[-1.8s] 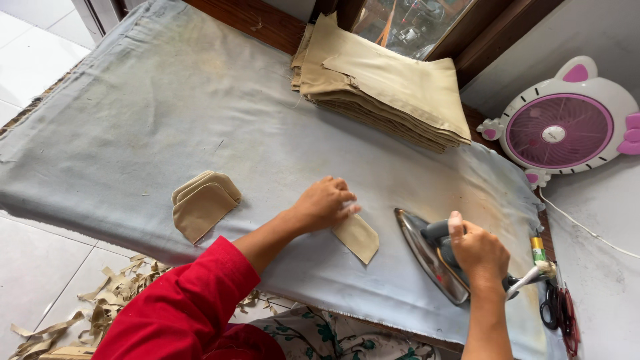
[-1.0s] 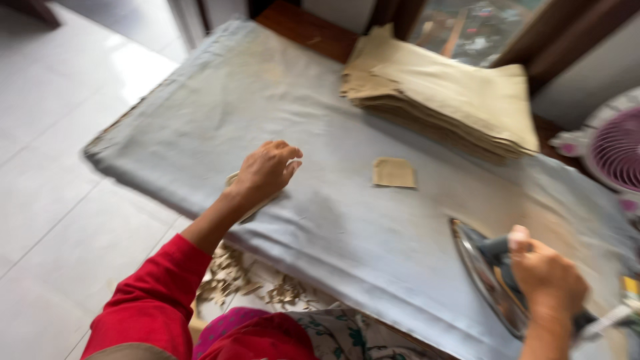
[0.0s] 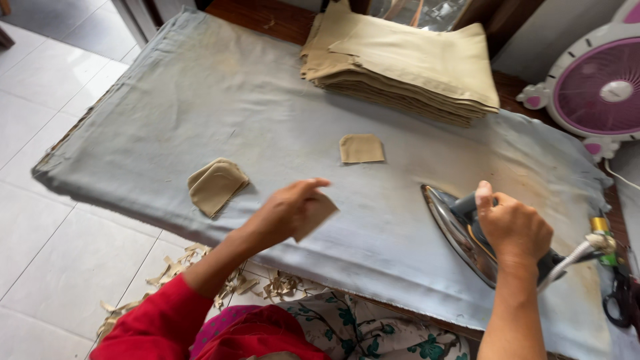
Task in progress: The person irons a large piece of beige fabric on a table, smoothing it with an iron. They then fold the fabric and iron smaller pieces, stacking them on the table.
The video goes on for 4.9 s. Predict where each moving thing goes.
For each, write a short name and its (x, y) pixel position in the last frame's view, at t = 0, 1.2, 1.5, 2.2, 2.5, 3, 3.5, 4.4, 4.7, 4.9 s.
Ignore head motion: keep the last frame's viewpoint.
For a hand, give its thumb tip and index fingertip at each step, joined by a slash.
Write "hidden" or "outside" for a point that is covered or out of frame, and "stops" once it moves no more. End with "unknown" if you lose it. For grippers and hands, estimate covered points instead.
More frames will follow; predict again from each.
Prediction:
clothes iron: (475, 238) (382, 210) (383, 212) stops
left hand: (310, 210)/(327, 184) (355, 139)/(360, 131) (357, 148)/(363, 142) (339, 156)/(346, 149) (338, 154)/(345, 146) (336, 155)/(344, 147) (335, 154)/(344, 148) (332, 152)/(344, 147) stops
right hand: (486, 184)/(486, 207) (373, 179)/(389, 187) (371, 183)/(383, 192) (381, 179)/(385, 200) (382, 178)/(387, 202) (384, 178)/(389, 199) (383, 176)/(388, 197) (388, 176)/(393, 198) stops

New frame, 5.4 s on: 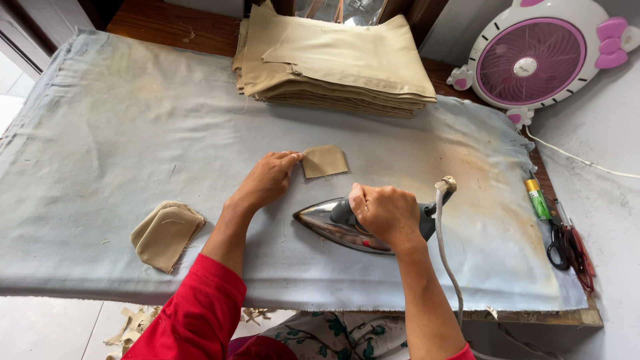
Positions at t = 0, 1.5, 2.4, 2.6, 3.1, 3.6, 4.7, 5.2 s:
clothes iron: (356, 224) (388, 239) (448, 223) (446, 222) (445, 222) (448, 223) (435, 232) (370, 228)
small beige fabric piece: (168, 238) (168, 238) (168, 238) (168, 238) (168, 238) (182, 254) (342, 224) hidden
left hand: (287, 168)/(303, 158) (285, 165)/(295, 152) (313, 155)/(315, 138) (265, 185)/(264, 170) (201, 226)/(185, 208) (176, 250)/(168, 243) (328, 168)/(331, 154) (292, 150)/(295, 137)
right hand: (355, 188)/(361, 207) (383, 202)/(389, 219) (454, 179)/(448, 195) (457, 179)/(449, 195) (459, 178)/(451, 200) (459, 178)/(450, 200) (442, 186)/(445, 203) (374, 186)/(384, 208)

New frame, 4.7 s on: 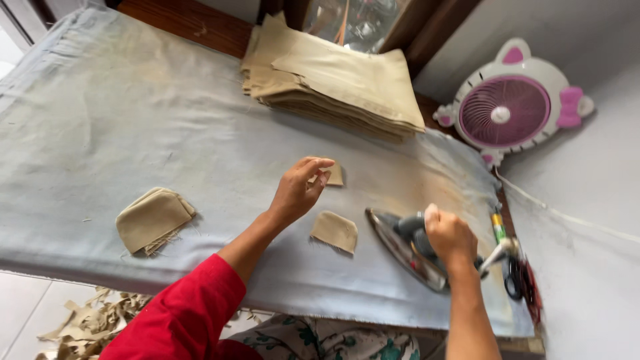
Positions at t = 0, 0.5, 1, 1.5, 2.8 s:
clothes iron: (418, 250) (360, 239) (357, 242) stops
left hand: (329, 177)/(334, 164) (298, 154)/(304, 142) (292, 147)/(300, 140) stops
right hand: (430, 207)/(429, 224) (370, 200)/(374, 222) (369, 200)/(367, 220) (365, 202)/(364, 225) (365, 203)/(363, 224)

